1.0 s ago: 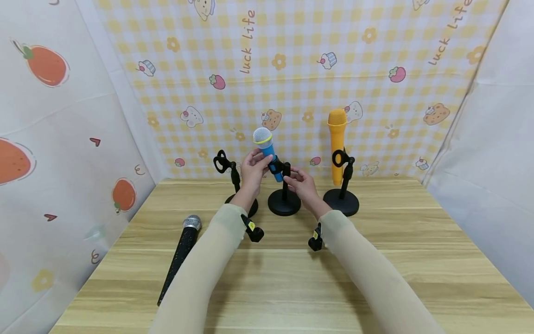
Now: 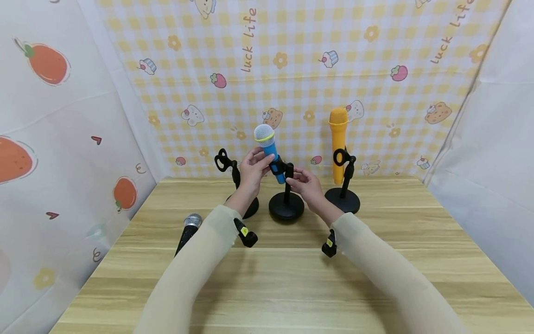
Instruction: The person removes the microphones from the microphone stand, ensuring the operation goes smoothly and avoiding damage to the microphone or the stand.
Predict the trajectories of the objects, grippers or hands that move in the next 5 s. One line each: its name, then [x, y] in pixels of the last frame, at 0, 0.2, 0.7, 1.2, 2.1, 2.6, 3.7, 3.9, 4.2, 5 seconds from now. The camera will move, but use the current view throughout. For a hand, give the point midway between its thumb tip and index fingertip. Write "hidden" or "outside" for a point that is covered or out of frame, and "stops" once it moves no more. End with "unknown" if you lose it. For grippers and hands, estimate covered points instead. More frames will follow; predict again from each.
blue toy microphone: [270, 150] [270, 151] [271, 157] [271, 163] [269, 179] [269, 184] stops
black microphone stand: [287, 192] [287, 193] [288, 200] [288, 208] [289, 223] [289, 228] stops
left hand: [266, 150] [266, 150] [266, 156] [267, 163] [266, 178] [266, 184] stops
right hand: [286, 173] [286, 175] [287, 181] [287, 189] [287, 205] [287, 210] [287, 215] stops

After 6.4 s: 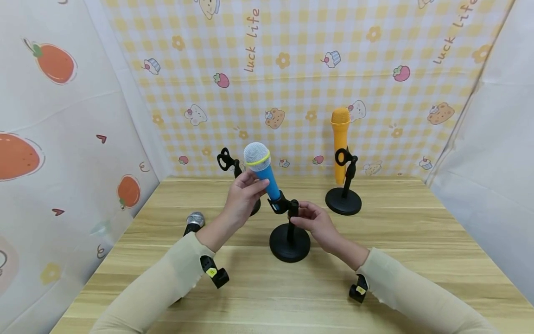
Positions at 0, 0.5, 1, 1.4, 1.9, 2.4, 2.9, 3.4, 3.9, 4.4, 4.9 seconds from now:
blue toy microphone: [266, 174] [264, 172] [261, 169] [258, 166] [249, 163] [242, 161] [234, 164] [230, 171] [231, 180] [233, 187] [236, 197]
left hand: [263, 175] [261, 172] [257, 169] [253, 167] [246, 161] [238, 162] [229, 163] [227, 169] [229, 176] [229, 184] [233, 191]

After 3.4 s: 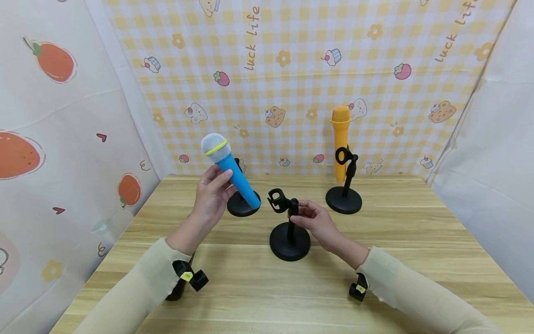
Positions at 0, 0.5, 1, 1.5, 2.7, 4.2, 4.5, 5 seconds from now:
blue toy microphone: [230, 170] [231, 179] [233, 186] [236, 196] [241, 220] [236, 244] [233, 245] [232, 246]
left hand: [226, 168] [229, 175] [229, 183] [233, 190] [237, 213] [234, 236] [230, 237] [229, 239]

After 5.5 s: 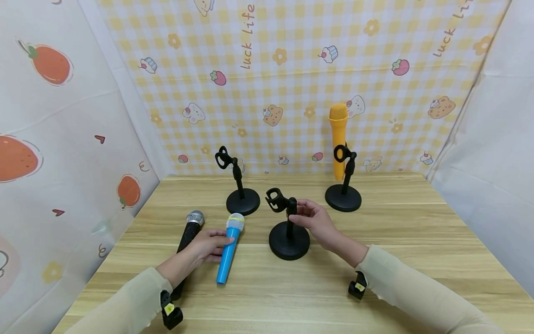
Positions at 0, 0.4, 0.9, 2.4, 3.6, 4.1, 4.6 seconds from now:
black microphone stand: [289, 226] [290, 226] [289, 226] [286, 205] [286, 191] stops

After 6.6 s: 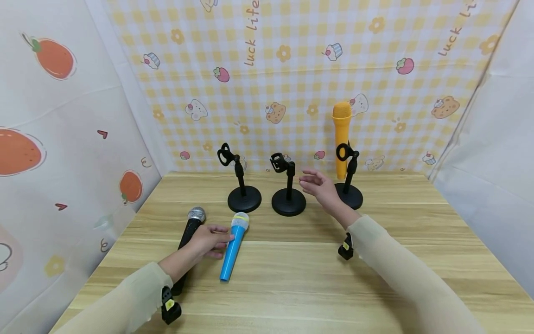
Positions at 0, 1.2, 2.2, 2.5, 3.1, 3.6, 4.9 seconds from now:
left hand: [227, 236] [230, 239] [255, 209] [274, 203] [309, 186] [332, 167] [340, 131]
right hand: [299, 176] [316, 182] [339, 175] [347, 172] [358, 164] [356, 163] [349, 164]

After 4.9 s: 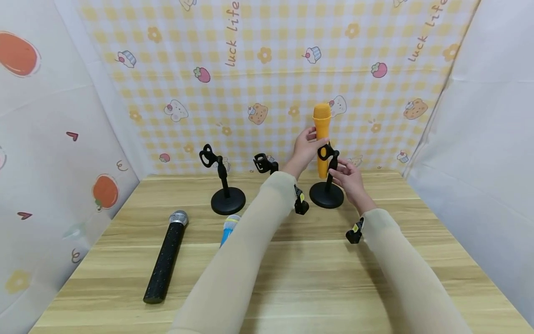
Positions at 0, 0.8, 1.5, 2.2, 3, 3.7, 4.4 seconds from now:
orange toy microphone: [322, 139] [323, 138] [324, 137] [321, 139] [313, 148] [311, 159] [311, 169]
black microphone stand with ring clip: [330, 180] [330, 180] [330, 179] [326, 184] [319, 195] [319, 207] [318, 216]
left hand: [321, 131] [320, 132] [322, 130] [319, 132] [310, 144] [308, 156] [308, 164]
right hand: [330, 164] [330, 163] [333, 162] [329, 169] [322, 180] [322, 192] [322, 202]

